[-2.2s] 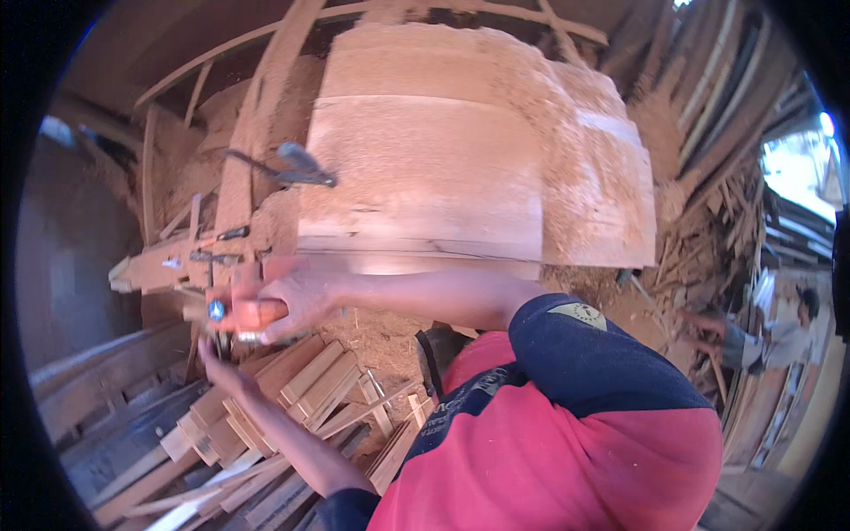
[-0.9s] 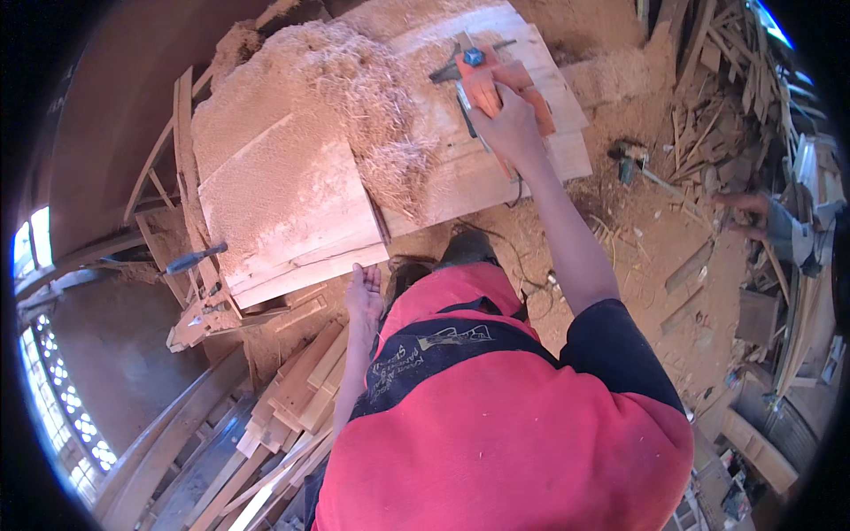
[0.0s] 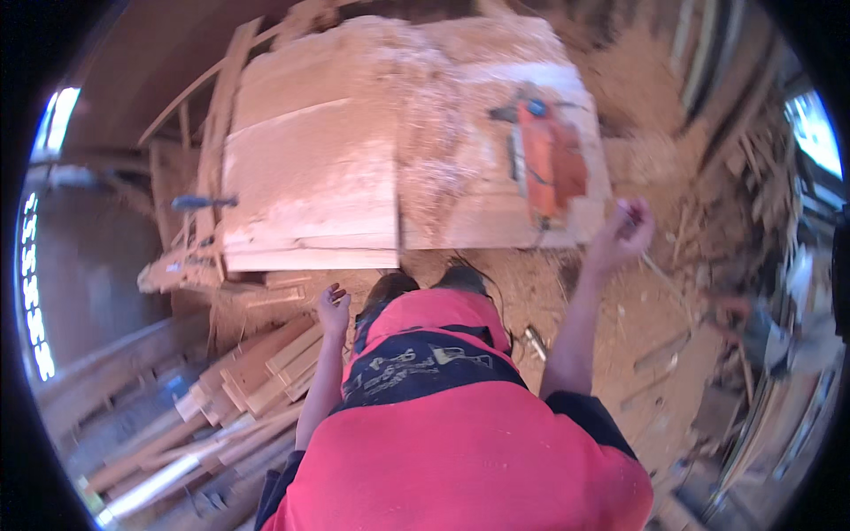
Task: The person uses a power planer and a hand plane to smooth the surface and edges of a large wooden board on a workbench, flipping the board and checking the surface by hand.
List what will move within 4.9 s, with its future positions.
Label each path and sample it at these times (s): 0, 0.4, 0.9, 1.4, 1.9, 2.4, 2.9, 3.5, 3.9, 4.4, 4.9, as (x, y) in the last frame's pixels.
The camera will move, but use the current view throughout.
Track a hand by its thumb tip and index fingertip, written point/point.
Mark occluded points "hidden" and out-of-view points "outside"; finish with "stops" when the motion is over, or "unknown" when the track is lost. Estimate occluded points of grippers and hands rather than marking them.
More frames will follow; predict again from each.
metal F-clamp with blue-grey handle: (202, 203) (202, 203) (181, 205) (191, 203) (190, 202) (191, 202) (200, 208) (201, 227) (212, 234) (194, 244) (194, 244)
pale knotty wooden board: (311, 179) (311, 179) (311, 179) (311, 179) (311, 179) (311, 179) (311, 179) (311, 179) (316, 184) (256, 176) (279, 110)
left hand: (346, 293)/(340, 285) (266, 283)/(263, 282) (198, 208)/(197, 202) (210, 190)/(210, 199) (207, 187)/(206, 198) (210, 184)/(209, 196) (196, 195)/(196, 207) (185, 222)/(188, 229) (205, 244)/(211, 250) (175, 188)/(193, 174) (147, 157)/(173, 146)
right hand: (615, 200)/(634, 197) (301, 177)/(308, 163) (175, 202)/(187, 200) (183, 202)/(194, 191) (198, 216)/(202, 200) (196, 219)/(193, 202) (214, 205)/(207, 182) (410, 252)/(424, 243) (414, 258)/(427, 266) (375, 167)/(402, 159) (317, 54)/(340, 66)

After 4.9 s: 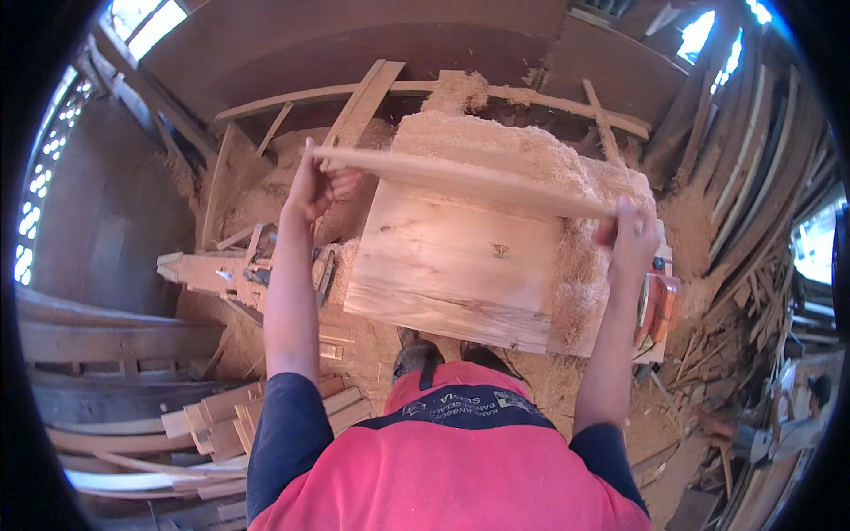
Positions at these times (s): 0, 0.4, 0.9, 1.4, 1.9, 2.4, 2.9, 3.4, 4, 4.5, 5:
pale knotty wooden board: (471, 182) (454, 263) (396, 317) (433, 261) (436, 247) (449, 253) (448, 256) (436, 252) (423, 259) (430, 265) (424, 272)
left hand: (315, 139)/(338, 147) (305, 276)/(301, 254) (387, 417)/(375, 408) (370, 345)/(370, 339) (360, 306)/(355, 307) (367, 295)/(351, 286) (380, 289)/(379, 282) (371, 280)/(373, 277) (368, 256)/(378, 268) (371, 274)/(382, 284) (381, 285)/(394, 295)
right hand: (624, 195)/(624, 209) (621, 266)/(616, 266) (509, 262)/(517, 242) (511, 304)/(521, 282) (499, 310)/(515, 281) (508, 313)/(535, 300) (493, 311)/(531, 305) (530, 323)/(559, 331) (580, 336)/(572, 333) (579, 333)/(573, 332) (592, 316)/(582, 324)

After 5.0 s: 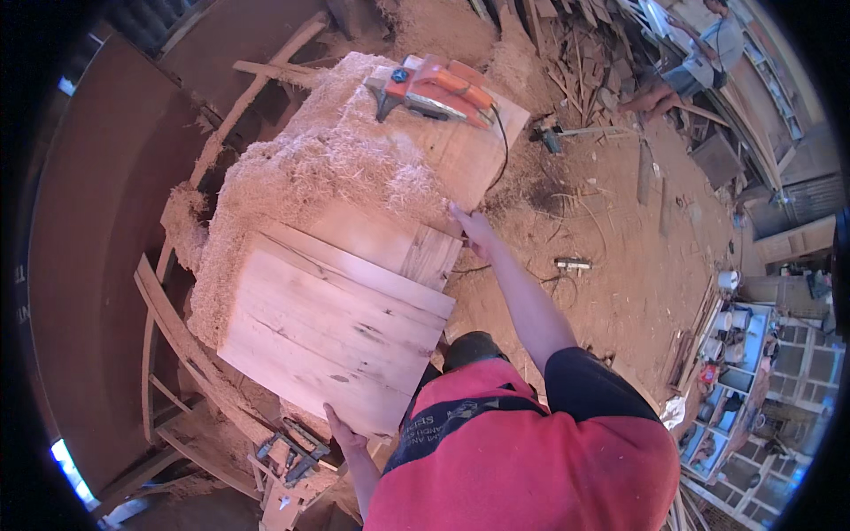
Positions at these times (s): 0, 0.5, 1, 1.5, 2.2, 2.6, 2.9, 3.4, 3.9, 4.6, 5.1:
pale knotty wooden board: (335, 332) (339, 320) (337, 348) (329, 334) (321, 318) (318, 321) (320, 326) (316, 310) (320, 309) (320, 314) (307, 328)
shavings-covered wooden panel: (438, 146) (452, 141) (444, 158) (453, 160) (453, 149) (448, 149) (425, 160) stops
left hand: (322, 404)/(338, 390) (325, 403)/(339, 392) (313, 411)/(327, 404) (306, 399)/(320, 398) (300, 382)/(317, 383) (302, 384)/(319, 382) (310, 391)/(313, 390) (317, 379)/(324, 370) (319, 369)/(328, 367) (308, 448)/(313, 446) (289, 450)/(295, 447)
right hand: (450, 206)/(455, 213) (514, 127)/(518, 128) (507, 116)/(509, 116) (523, 123)/(523, 128) (538, 110)/(530, 119) (523, 104)/(522, 112) (503, 128)/(510, 123) (376, 253)/(393, 236) (382, 260)/(395, 232) (425, 324)/(433, 315) (405, 340)/(405, 337)

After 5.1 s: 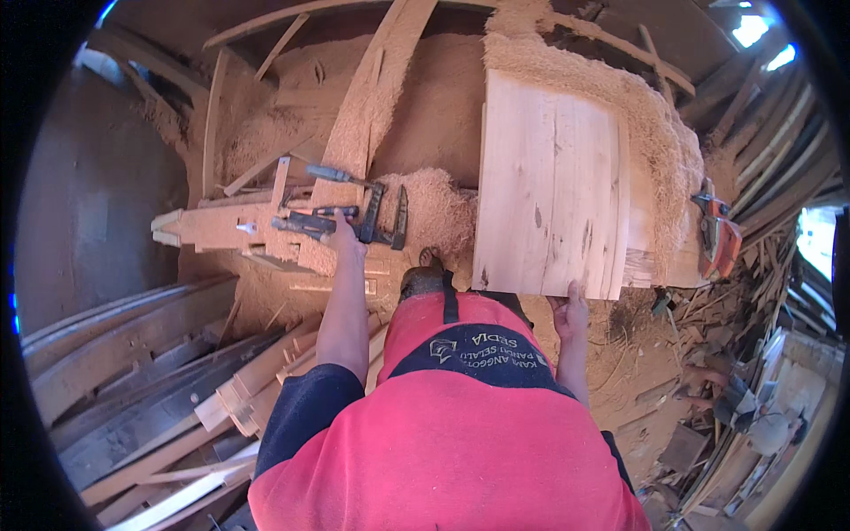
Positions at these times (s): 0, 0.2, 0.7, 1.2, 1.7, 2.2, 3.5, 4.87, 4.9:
metal F-clamp with blue-grey handle: (349, 212) (355, 208) (440, 215) (448, 202) (461, 198) (495, 182) (481, 175) stops
left hand: (341, 208)/(343, 213) (345, 197)/(352, 207) (411, 205)/(405, 216) (429, 194)/(416, 205) (441, 190)/(435, 195) (474, 162)/(452, 164) (461, 147)/(437, 145) (555, 153)/(534, 162) (554, 153)/(533, 163)
right hand: (575, 282)/(566, 279) (567, 296)/(566, 305) (458, 174)/(469, 173) (473, 192)/(479, 190) (490, 179)/(491, 180) (521, 171)/(524, 172) (510, 169)/(525, 149) (551, 250)/(580, 241) (550, 250)/(579, 241)

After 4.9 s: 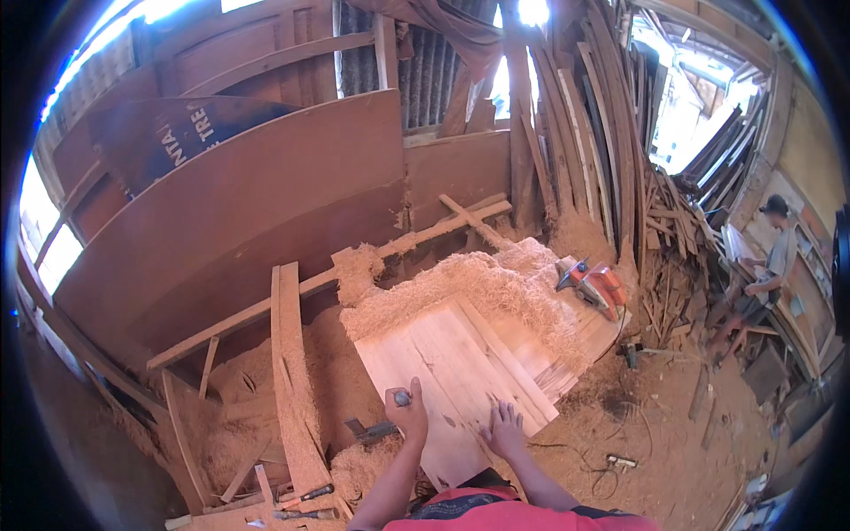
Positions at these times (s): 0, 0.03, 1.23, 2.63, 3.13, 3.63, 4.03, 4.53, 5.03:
metal F-clamp with blue-grey handle: (380, 426) (380, 425) (378, 425) (373, 427) (375, 424) (386, 424) (389, 421) (372, 424) (361, 424)
left hand: (415, 380)/(407, 394) (415, 380)/(408, 395) (417, 393)/(409, 400) (411, 413)/(400, 396) (407, 415)/(394, 407) (368, 416)/(365, 422) (363, 414)/(363, 425) (352, 417)/(352, 427) (347, 415)/(346, 425)
right hand: (481, 429)/(497, 406) (481, 429)/(497, 406) (486, 434)/(496, 405) (511, 417)/(505, 406) (387, 405)/(387, 399) (385, 397)/(394, 403) (397, 413)/(387, 397) (396, 416)/(387, 399) (385, 411)/(383, 399)

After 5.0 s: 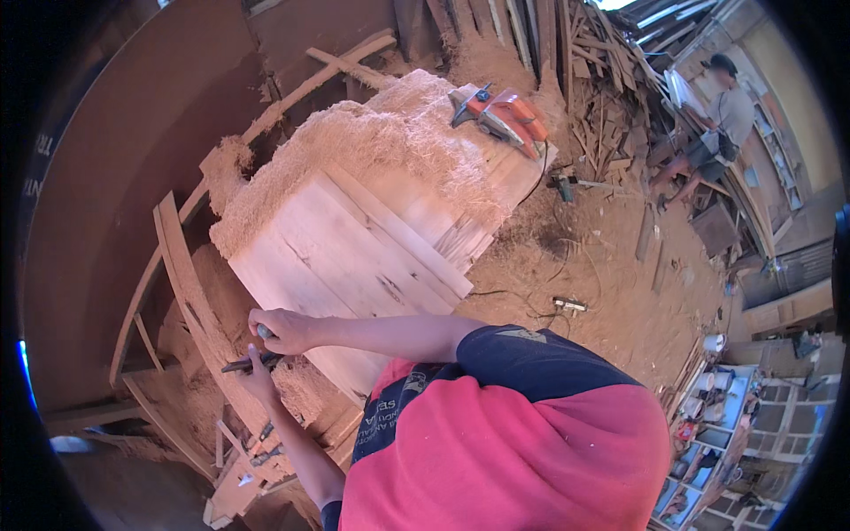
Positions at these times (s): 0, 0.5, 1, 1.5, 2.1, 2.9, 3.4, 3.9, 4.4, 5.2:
orange power planer: (506, 119) (506, 119) (506, 119) (506, 119) (506, 119) (506, 119) (506, 119) (506, 119) (506, 119) (488, 127)
metal F-clamp with blue-grey handle: (259, 357) (270, 353) (256, 377) (262, 388) (263, 386) (276, 344) (269, 349) (261, 352) (265, 342) (276, 354)
shavings-covered wooden panel: (487, 162) (487, 162) (480, 189) (484, 194) (482, 180) (473, 171) stops
left hand: (250, 346)/(255, 356) (250, 356)/(251, 361) (238, 378)/(238, 377) (244, 387)/(238, 385) (247, 387)/(243, 388) (259, 336)/(264, 348) (255, 338)/(261, 346) (308, 320)/(281, 321) (278, 312)/(277, 322) (255, 333)/(263, 343)
right hand: (268, 342)/(260, 330) (451, 195)/(452, 187) (548, 154)/(546, 158) (555, 154)/(548, 159) (550, 152)/(553, 151) (279, 329)/(276, 305) (273, 344)/(265, 318) (271, 337)/(279, 314) (499, 181)/(505, 175) (500, 130)/(496, 122)

